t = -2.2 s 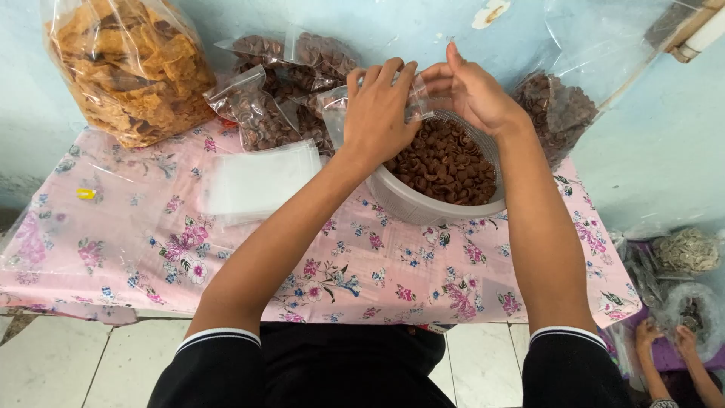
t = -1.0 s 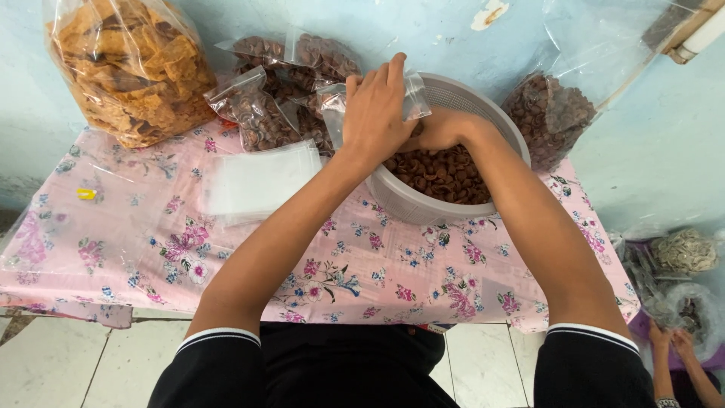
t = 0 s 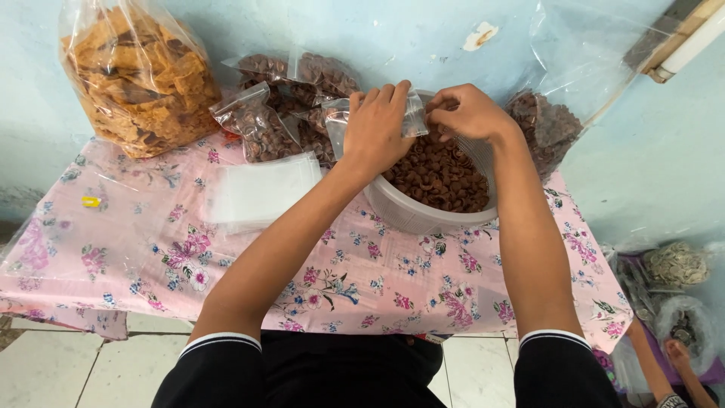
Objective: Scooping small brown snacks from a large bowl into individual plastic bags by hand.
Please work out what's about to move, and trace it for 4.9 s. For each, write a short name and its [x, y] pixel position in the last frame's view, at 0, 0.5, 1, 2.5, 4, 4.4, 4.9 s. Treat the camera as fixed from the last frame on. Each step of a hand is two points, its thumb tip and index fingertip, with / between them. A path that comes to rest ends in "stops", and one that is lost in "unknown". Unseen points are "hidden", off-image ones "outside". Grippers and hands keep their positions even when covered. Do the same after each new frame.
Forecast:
right hand: [429, 116]/[425, 118] [428, 97]/[430, 90] [423, 109]/[422, 100] [424, 110]/[422, 96] [426, 125]/[420, 133] [435, 104]/[429, 100] [448, 116]/[453, 121]

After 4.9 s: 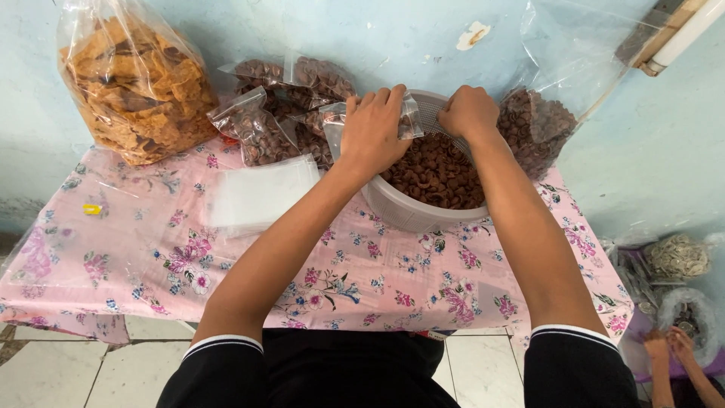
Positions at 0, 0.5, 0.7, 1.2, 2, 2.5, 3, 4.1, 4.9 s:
right hand: [444, 115]/[449, 119] [466, 83]/[469, 87] [456, 142]/[461, 141] [456, 123]/[453, 119] [438, 109]/[438, 135] [437, 99]/[442, 145] [442, 109]/[444, 135] [496, 103]/[486, 97] [475, 81]/[485, 90]

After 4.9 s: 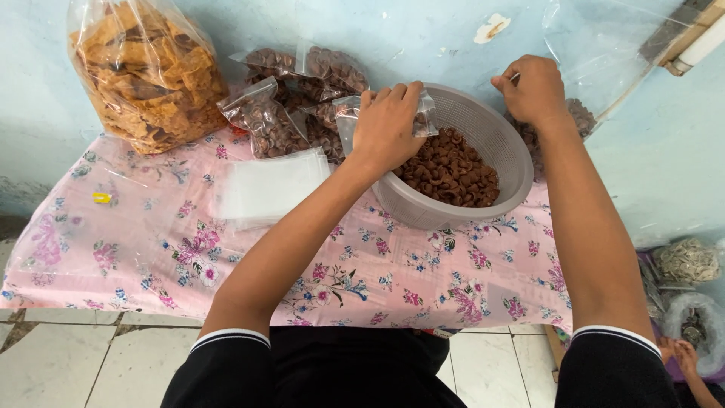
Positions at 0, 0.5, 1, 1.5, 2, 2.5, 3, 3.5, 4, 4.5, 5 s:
left hand: [423, 134]/[417, 93] [423, 134]/[417, 94] [419, 126]/[418, 87] [419, 130]/[417, 89] [421, 128]/[417, 89] [421, 129]/[417, 89] [420, 128]/[418, 90] [423, 131]/[420, 80] [428, 133]/[420, 64] [424, 131]/[418, 79] [424, 129]/[418, 80]
right hand: [491, 77]/[501, 86] [506, 98]/[505, 70] [444, 137]/[444, 130] [436, 142]/[439, 134] [434, 150]/[436, 141] [435, 133]/[429, 123] [431, 153]/[436, 139] [432, 142]/[436, 142] [433, 141]/[430, 138] [439, 107]/[432, 102] [439, 108]/[433, 98]

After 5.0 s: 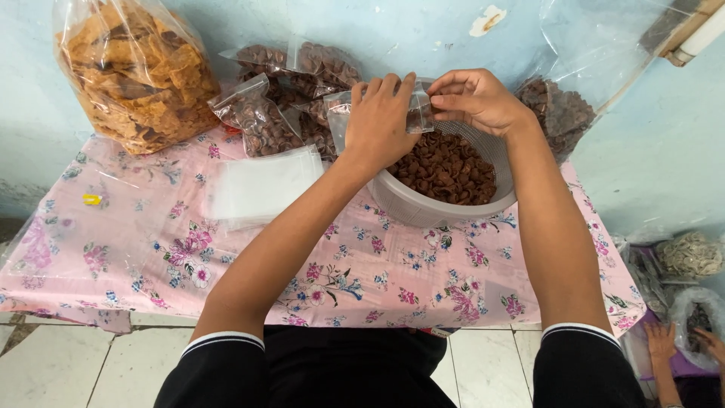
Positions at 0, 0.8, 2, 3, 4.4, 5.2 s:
right hand: [434, 104]/[428, 93] [433, 110]/[424, 97] [434, 94]/[428, 97] [444, 81]/[424, 96] [413, 150]/[420, 130] [430, 125]/[423, 117]

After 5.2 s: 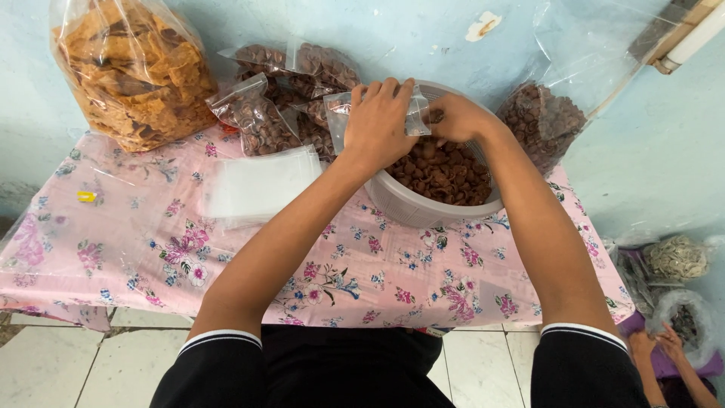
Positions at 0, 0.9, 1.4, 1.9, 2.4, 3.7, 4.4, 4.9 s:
right hand: [426, 127]/[419, 119] [415, 151]/[425, 139] [420, 141]/[423, 132] [404, 161]/[409, 143] [417, 144]/[425, 140] [405, 152]/[407, 143] [407, 157]/[405, 141] [420, 142]/[423, 132]

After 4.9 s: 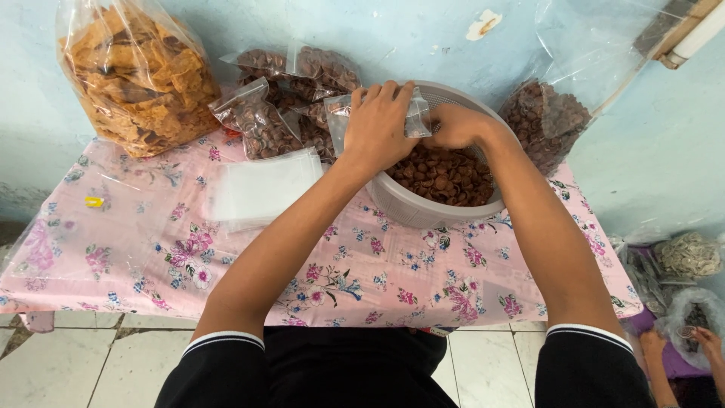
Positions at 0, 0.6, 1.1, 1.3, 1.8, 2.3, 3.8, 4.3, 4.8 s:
right hand: [422, 142]/[425, 132] [409, 159]/[416, 147] [424, 134]/[424, 136] [422, 120]/[424, 123] [425, 107]/[427, 109] [428, 112]/[425, 105] [430, 116]/[423, 101] [428, 113]/[423, 99] [427, 112]/[425, 105]

